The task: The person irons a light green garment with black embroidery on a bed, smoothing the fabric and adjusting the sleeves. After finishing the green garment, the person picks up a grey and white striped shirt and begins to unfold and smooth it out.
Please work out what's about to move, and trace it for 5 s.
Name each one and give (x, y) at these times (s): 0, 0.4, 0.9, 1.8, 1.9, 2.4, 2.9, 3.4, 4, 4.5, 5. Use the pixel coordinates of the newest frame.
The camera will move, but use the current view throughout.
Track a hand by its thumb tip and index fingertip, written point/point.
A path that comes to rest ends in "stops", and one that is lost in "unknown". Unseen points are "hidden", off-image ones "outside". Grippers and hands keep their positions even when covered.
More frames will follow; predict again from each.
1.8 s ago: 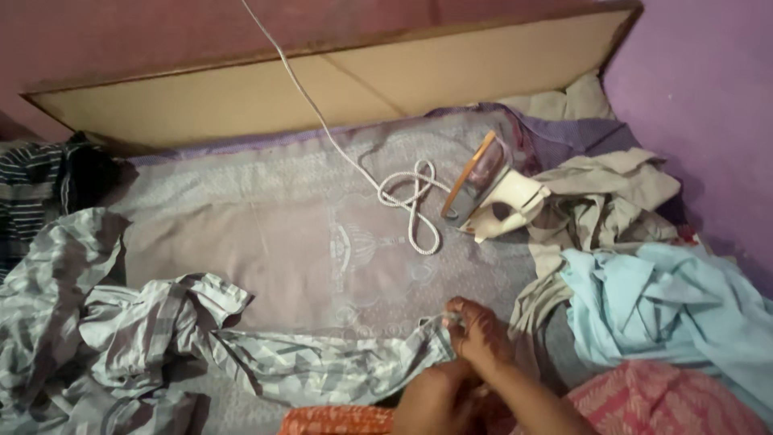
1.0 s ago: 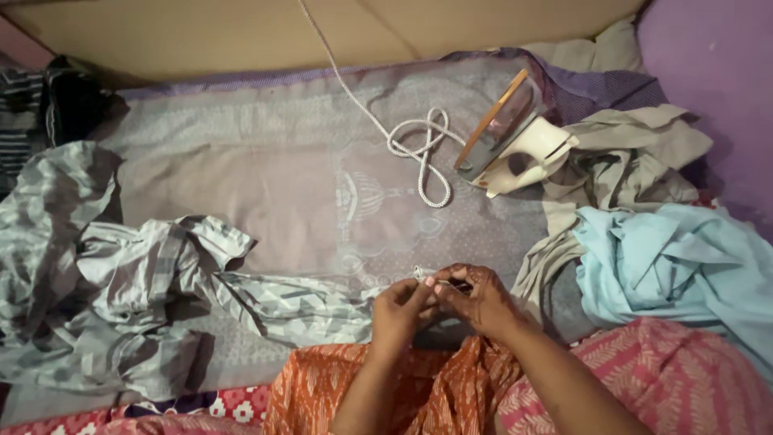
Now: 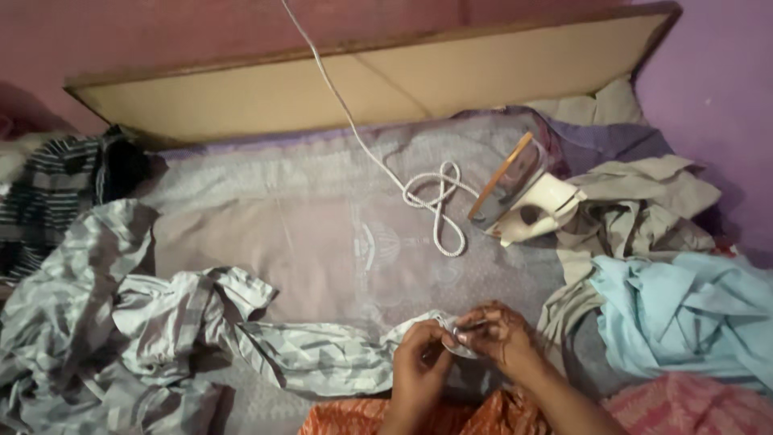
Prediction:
left hand: (448, 347)/(447, 342) (451, 350)/(446, 338) (458, 356)/(455, 340) (454, 341)/(445, 333) (455, 334)/(446, 323) (461, 342)/(451, 334) (456, 344)/(453, 333) (452, 336)/(449, 327) (449, 339)/(446, 329) stops
right hand: (467, 338)/(469, 316) (462, 340)/(463, 332) (467, 336)/(467, 329) (468, 335)/(464, 326) (469, 331)/(464, 323) (483, 330)/(472, 325) (471, 338)/(476, 328) (462, 336)/(461, 330) (460, 343)/(454, 332) stops

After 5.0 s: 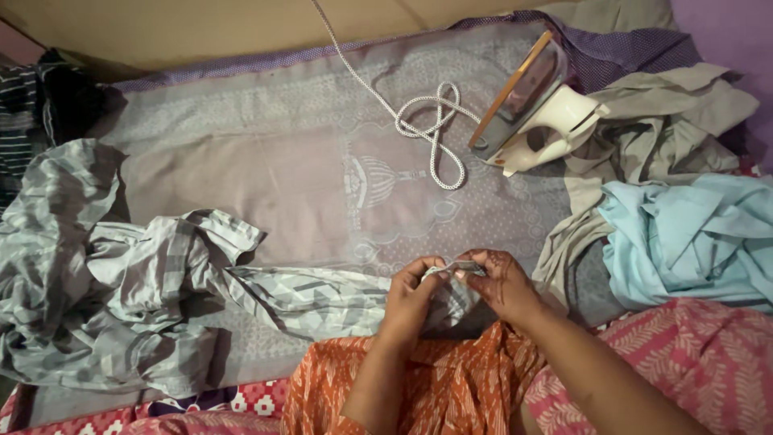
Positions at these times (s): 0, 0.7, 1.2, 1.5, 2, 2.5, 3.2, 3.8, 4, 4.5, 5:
grey and white patterned shirt: (163, 266) (174, 262) (176, 262) (168, 262) (168, 269) (191, 270) (157, 276) (287, 269) (345, 282) (209, 261) (137, 277)
left hand: (443, 276)/(445, 268) (451, 281)/(455, 272) (444, 273)/(449, 270) (443, 278)/(453, 275) (455, 281)/(457, 279) (449, 279)/(452, 274) (437, 263)/(443, 268) (439, 264)/(442, 268) (431, 261)/(436, 267) (429, 262)/(437, 261) (378, 266)/(394, 259)
right hand: (459, 278)/(455, 272) (465, 278)/(458, 273) (464, 270)/(459, 261) (463, 276)/(463, 270) (468, 273)/(467, 264) (465, 270)/(465, 265) (462, 277)/(467, 257) (460, 279)/(461, 266) (448, 277)/(449, 260) (444, 271)/(454, 250) (445, 307)/(449, 300)

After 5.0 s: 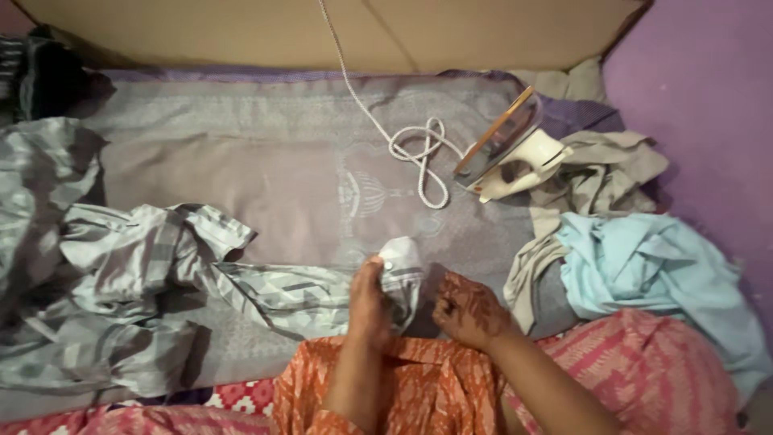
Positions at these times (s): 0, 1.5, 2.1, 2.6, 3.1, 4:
grey and white patterned shirt: (143, 260) (138, 246) (142, 268) (180, 299) (157, 266) (157, 274)
left hand: (381, 266)/(394, 262) (264, 261)/(279, 223) (278, 300)/(278, 288) (327, 332)/(315, 336) (231, 251)/(224, 217) (149, 261)/(123, 209)
right hand: (436, 308)/(442, 301) (443, 289)/(432, 249) (459, 279)/(463, 248) (467, 280)/(464, 262) (551, 237)/(544, 218) (425, 279)/(425, 271)

